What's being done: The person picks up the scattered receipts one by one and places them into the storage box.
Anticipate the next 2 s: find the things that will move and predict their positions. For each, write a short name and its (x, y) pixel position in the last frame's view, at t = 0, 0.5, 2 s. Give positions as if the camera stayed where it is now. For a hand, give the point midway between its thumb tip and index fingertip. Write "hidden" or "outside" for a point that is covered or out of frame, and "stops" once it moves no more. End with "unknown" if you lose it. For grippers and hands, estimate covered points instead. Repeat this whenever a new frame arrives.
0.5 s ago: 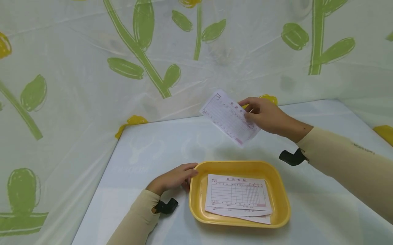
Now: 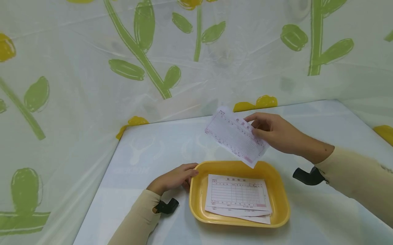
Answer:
white paper receipt: (237, 137) (236, 162) (236, 189)
right hand: (246, 128) (243, 150) (233, 180)

